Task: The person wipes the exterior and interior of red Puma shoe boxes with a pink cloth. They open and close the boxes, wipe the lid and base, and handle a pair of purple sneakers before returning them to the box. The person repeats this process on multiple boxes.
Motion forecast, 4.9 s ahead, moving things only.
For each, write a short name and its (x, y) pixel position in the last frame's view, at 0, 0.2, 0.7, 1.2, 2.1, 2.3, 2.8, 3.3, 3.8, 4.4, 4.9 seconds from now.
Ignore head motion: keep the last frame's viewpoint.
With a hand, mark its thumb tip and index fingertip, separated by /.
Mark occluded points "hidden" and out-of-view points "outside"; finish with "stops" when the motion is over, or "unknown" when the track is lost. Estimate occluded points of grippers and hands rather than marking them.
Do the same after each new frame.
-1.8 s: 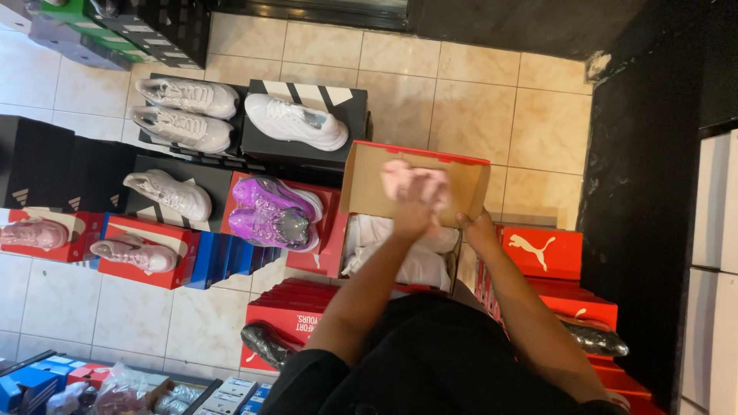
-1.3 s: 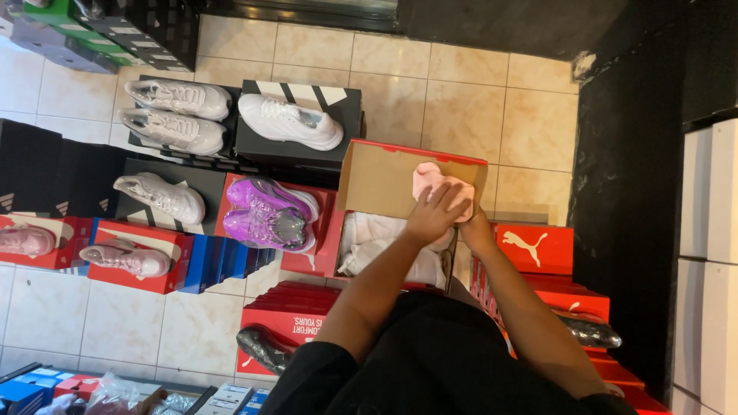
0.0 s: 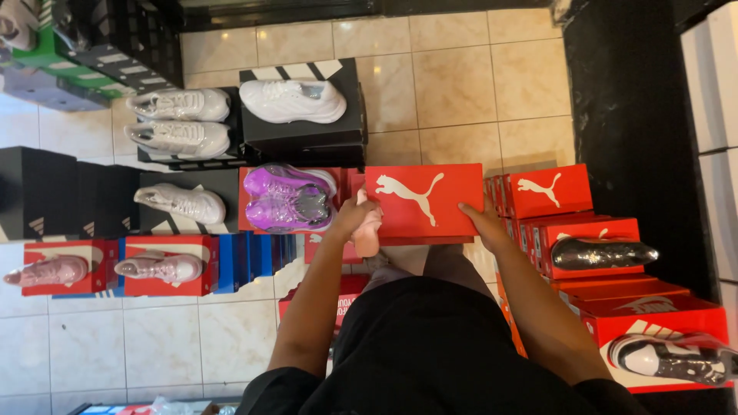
pink cloth: (367, 228) (383, 216) (516, 177) (508, 201) (525, 206) (527, 206) (529, 204) (539, 181) (498, 145) (305, 274) (350, 266)
red Puma shoe box with white logo: (422, 201) (450, 192) (575, 161) (550, 189) (556, 185) (558, 183) (560, 183) (570, 184) stops
left hand: (385, 204)/(379, 202) (403, 191)/(393, 187) (548, 148)/(516, 150) (518, 181)/(513, 182) (531, 182)/(512, 182) (527, 185)/(515, 180) (528, 185)/(516, 176) (525, 171)/(523, 170) (490, 134)/(486, 125) (291, 275)/(292, 265) (295, 276)/(289, 275)
right hand: (459, 203)/(473, 191) (485, 197)/(503, 184) (612, 169)/(621, 159) (580, 184)/(585, 187) (585, 177)/(590, 174) (591, 179)/(595, 171) (593, 182)/(596, 170) (611, 174)/(626, 156) (516, 151)/(511, 125) (311, 277)/(304, 260) (349, 255)/(348, 251)

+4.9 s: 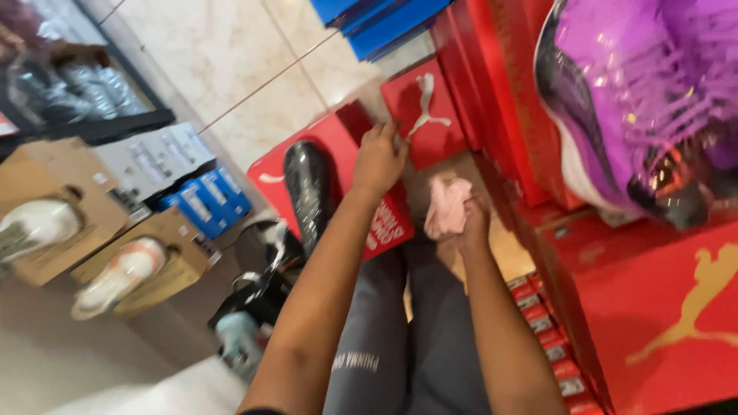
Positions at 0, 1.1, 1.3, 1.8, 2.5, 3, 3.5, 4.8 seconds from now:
pink cloth: (447, 207) (442, 188) (443, 190) (453, 207) (443, 222) (473, 276) outside (713, 332)
red Puma shoe box with white logo: (424, 115) (439, 140) (440, 146) (451, 147) (445, 143) (452, 176) (615, 326) (663, 325)
left hand: (405, 144)/(398, 128) (427, 106)/(424, 95) (428, 121)/(420, 107) (437, 110)/(434, 100) (427, 103)/(425, 85) (428, 126)/(428, 98) (696, 330)/(683, 259) (692, 288)/(683, 240)
right hand: (466, 199)/(468, 192) (439, 185)/(432, 184) (443, 193)/(439, 190) (470, 194)/(460, 193) (458, 224)/(450, 216) (456, 281)/(450, 270) (601, 411)/(585, 392) (683, 334)/outside

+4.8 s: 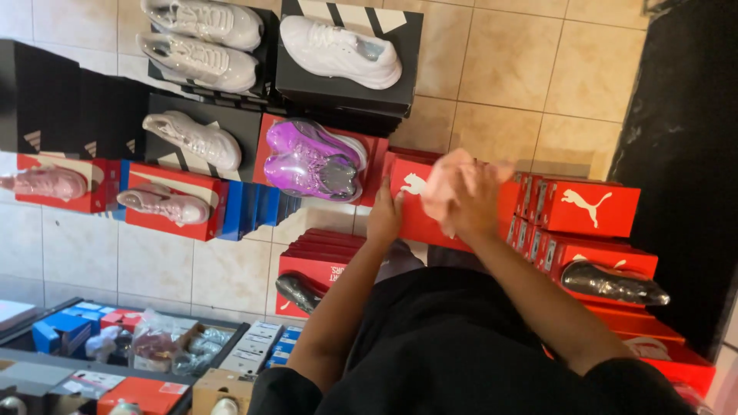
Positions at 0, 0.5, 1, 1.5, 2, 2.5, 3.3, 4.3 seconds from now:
pink cloth: (459, 188) (457, 187) (470, 169) (435, 229) (424, 224) (440, 222) (441, 251) (361, 203)
left hand: (400, 194)/(387, 178) (397, 196)/(383, 179) (402, 195)/(383, 179) (396, 191)/(385, 175) (395, 199)/(382, 176) (393, 191)/(383, 175) (394, 192)/(384, 177) (364, 198)/(371, 177)
right hand: (460, 199)/(459, 175) (463, 190)/(465, 171) (471, 174)/(478, 171) (435, 251)/(434, 231) (431, 254)/(427, 225) (434, 258)/(437, 223) (429, 247)/(445, 240) (452, 231)/(467, 219)

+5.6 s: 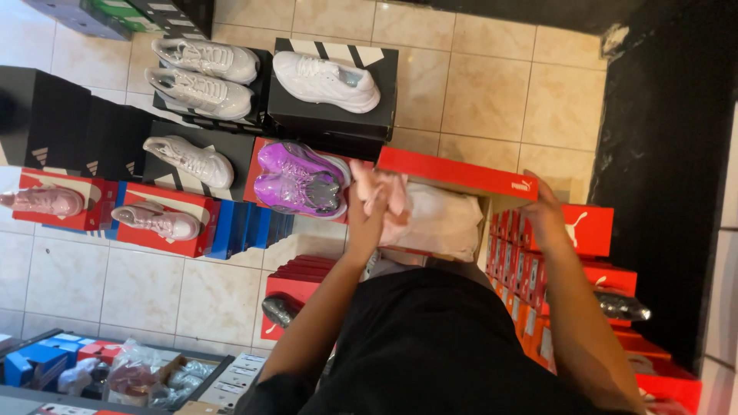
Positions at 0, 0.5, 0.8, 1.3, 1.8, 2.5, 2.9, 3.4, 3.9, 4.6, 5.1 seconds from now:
pink cloth: (381, 196) (467, 150) (425, 145) (454, 147) (493, 169) (350, 227) (357, 255) (388, 255) (558, 230) (558, 253) (557, 253)
red Puma shoe box with white logo: (438, 211) (440, 194) (439, 194) (441, 190) (445, 191) (442, 209) (436, 225) (461, 225) (626, 204) (597, 225) (598, 227)
left hand: (388, 191)/(370, 174) (480, 168)/(479, 143) (434, 158)/(437, 134) (454, 158)/(463, 139) (509, 180)/(520, 165) (350, 213)/(352, 200) (388, 229)/(374, 233) (421, 232)/(405, 220) (593, 211)/(551, 188) (569, 238)/(556, 225) (568, 239)/(556, 223)
right hand: (528, 205)/(524, 176) (485, 198)/(494, 171) (489, 203)/(497, 174) (493, 200)/(501, 173) (494, 210)/(499, 174) (498, 223)/(505, 197) (483, 222)/(499, 211) (498, 231)/(509, 222) (684, 197)/(665, 200) (644, 221)/(629, 228) (646, 223)/(632, 231)

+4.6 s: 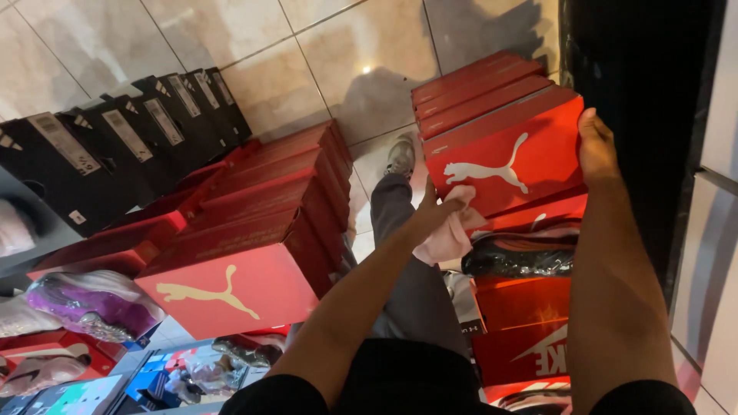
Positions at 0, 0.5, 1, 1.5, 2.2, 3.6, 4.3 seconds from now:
pink cloth: (450, 231) (450, 229) (448, 231) (390, 240) outside outside outside
red Puma shoe box with white logo: (505, 156) (510, 157) (510, 162) (516, 173) stops
pair of purple sneakers: (92, 304) (92, 304) (92, 304) (92, 304) (92, 304) (104, 328) (107, 324)
left hand: (460, 204)/(448, 174) (461, 203)/(450, 169) (457, 202)/(447, 171) (365, 215)/(378, 206) outside (141, 331)/(171, 312) (151, 324)/(169, 306)
right hand: (590, 111)/(577, 116) (594, 113)/(584, 117) (596, 120)/(583, 122) (475, 172)/(471, 166) (207, 398)/(176, 383) outside/(162, 414) outside/(168, 405)

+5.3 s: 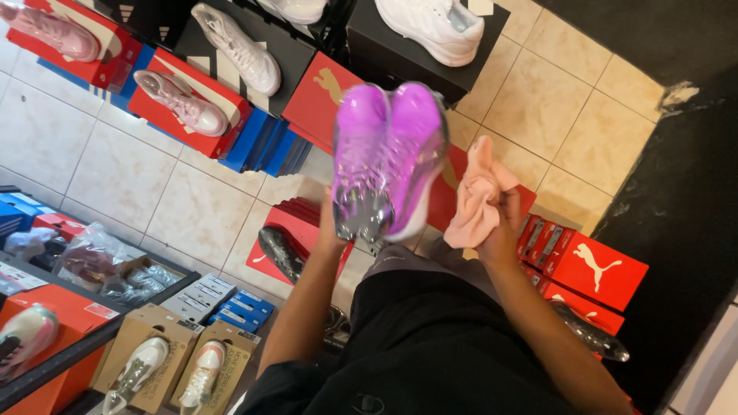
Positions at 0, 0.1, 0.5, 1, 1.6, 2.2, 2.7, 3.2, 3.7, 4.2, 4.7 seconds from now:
pink cloth: (477, 198) (484, 195) (496, 209) (515, 229) (526, 230) (510, 218) (513, 205) (492, 203) (471, 182) (488, 178) (493, 199)
pair of purple sneakers: (387, 161) (406, 174) (408, 160) (345, 117) (344, 112) (368, 122) stops
left hand: (324, 178)/(342, 181) (323, 176)/(342, 178) (317, 174)/(343, 166) (316, 147)/(326, 149) (332, 146)/(327, 148) (361, 163)/(346, 164) (442, 220)/(411, 229) (452, 232)/(433, 236) (480, 226)/(456, 239) (501, 218)/(505, 255) (500, 216)/(505, 235)
right hand: (485, 196)/(495, 179) (493, 190)/(500, 173) (503, 202)/(513, 184) (520, 229)/(532, 212) (532, 236)/(541, 222) (506, 226)/(496, 220) (517, 215)/(501, 208) (513, 206)/(488, 196) (490, 186)/(463, 166) (508, 168)/(489, 188) (505, 182)/(496, 211)

